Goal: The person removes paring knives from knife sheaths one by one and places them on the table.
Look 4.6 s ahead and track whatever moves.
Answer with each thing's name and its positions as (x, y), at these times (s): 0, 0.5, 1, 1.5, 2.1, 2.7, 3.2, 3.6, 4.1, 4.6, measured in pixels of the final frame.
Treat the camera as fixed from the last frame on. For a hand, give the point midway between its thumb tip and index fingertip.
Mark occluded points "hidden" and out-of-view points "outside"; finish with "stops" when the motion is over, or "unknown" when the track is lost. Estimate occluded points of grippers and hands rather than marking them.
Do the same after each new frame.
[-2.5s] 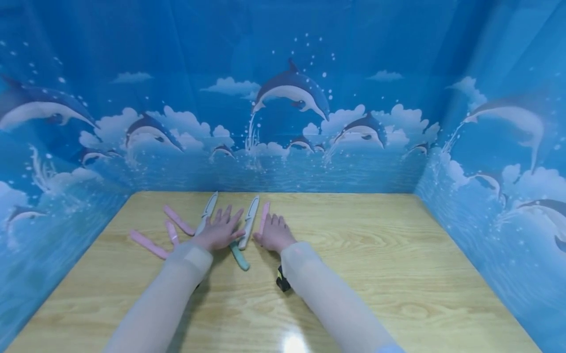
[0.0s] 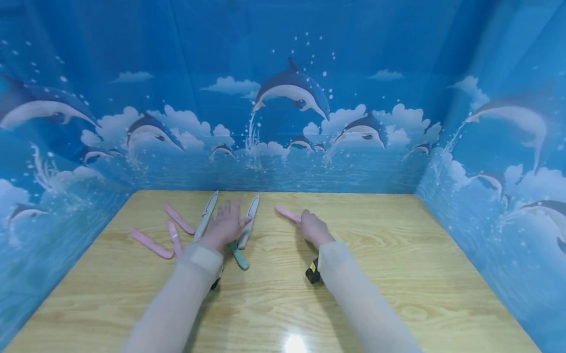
pink-handled paring knife: (299, 221) (305, 222) (304, 229) (300, 232) stops
pink knife sheath: (285, 212) (288, 212) (287, 222) (287, 228) (286, 232) stops
left hand: (246, 208) (263, 210) (279, 219) (286, 226) (288, 232) (287, 238) stops
right hand: (301, 220) (305, 226) (304, 232) (298, 235) (296, 237) (295, 237) (296, 236) (297, 237) stops

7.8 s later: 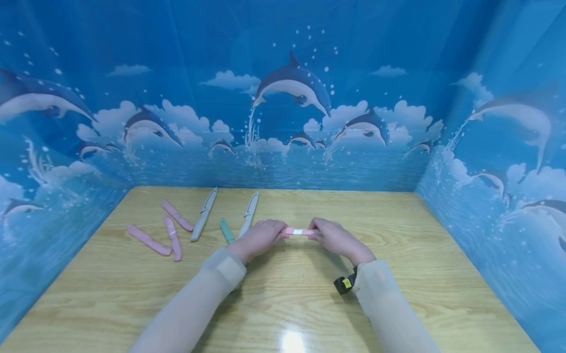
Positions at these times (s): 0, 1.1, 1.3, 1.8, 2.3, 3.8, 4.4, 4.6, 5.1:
pink-handled paring knife: (305, 231) (307, 231) (308, 231) (310, 231) (311, 232) (334, 224) (341, 219) (345, 217) (351, 218)
pink knife sheath: (287, 231) (288, 230) (288, 230) (287, 230) (287, 231) (266, 224) (277, 224) (286, 228) (306, 234)
left hand: (287, 236) (287, 235) (287, 234) (287, 235) (287, 236) (267, 229) (281, 226) (288, 230) (308, 235)
right hand: (307, 236) (310, 235) (310, 235) (313, 236) (313, 236) (336, 228) (344, 224) (347, 222) (354, 222)

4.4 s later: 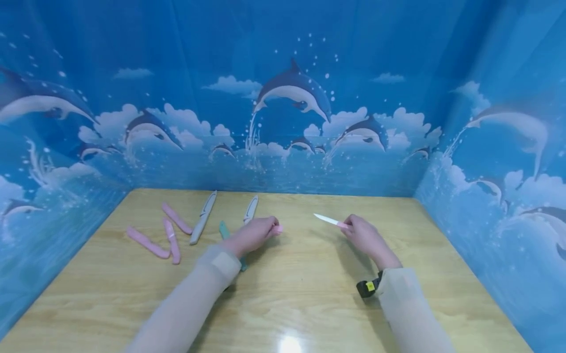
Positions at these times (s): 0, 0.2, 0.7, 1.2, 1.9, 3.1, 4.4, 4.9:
pink-handled paring knife: (341, 224) (344, 222) (350, 223) (355, 226) (360, 229) (362, 234) stops
pink knife sheath: (276, 228) (285, 232) (305, 238) (323, 243) (331, 245) (340, 248) (336, 241) (336, 241)
left hand: (280, 230) (287, 234) (308, 239) (323, 246) (330, 249) (338, 251) (330, 229) (299, 210)
right hand: (343, 229) (346, 227) (353, 227) (357, 232) (360, 235) (361, 240) stops

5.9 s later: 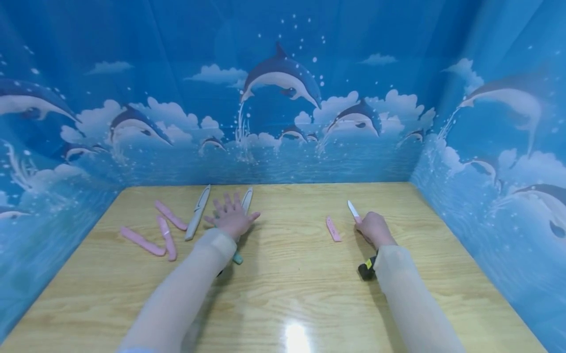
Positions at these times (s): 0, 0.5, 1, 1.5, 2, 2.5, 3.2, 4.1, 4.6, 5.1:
left hand: (246, 202) (245, 211) (246, 216) (240, 220) (242, 219) (242, 218) (243, 214) (240, 210) (240, 212) (244, 213)
right hand: (358, 229) (359, 229) (358, 229) (358, 229) (359, 229) (358, 230) (357, 229) (358, 228) (363, 213) (356, 208)

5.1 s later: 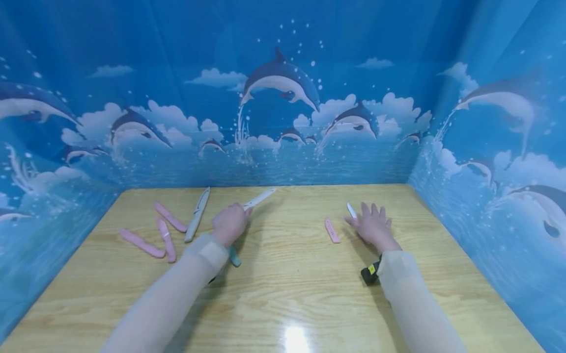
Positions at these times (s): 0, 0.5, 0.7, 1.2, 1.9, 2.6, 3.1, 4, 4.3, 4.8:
sheathed light grey knife: (251, 204) (252, 202) (253, 202) (259, 207) (271, 216) (281, 224) (285, 226) (290, 229) stops
left hand: (244, 215) (243, 213) (243, 214) (247, 218) (258, 226) (272, 232) (276, 233) (281, 235) stops
right hand: (355, 209) (348, 205) (347, 203) (334, 204) (312, 213) (297, 220) (291, 226) (294, 231) stops

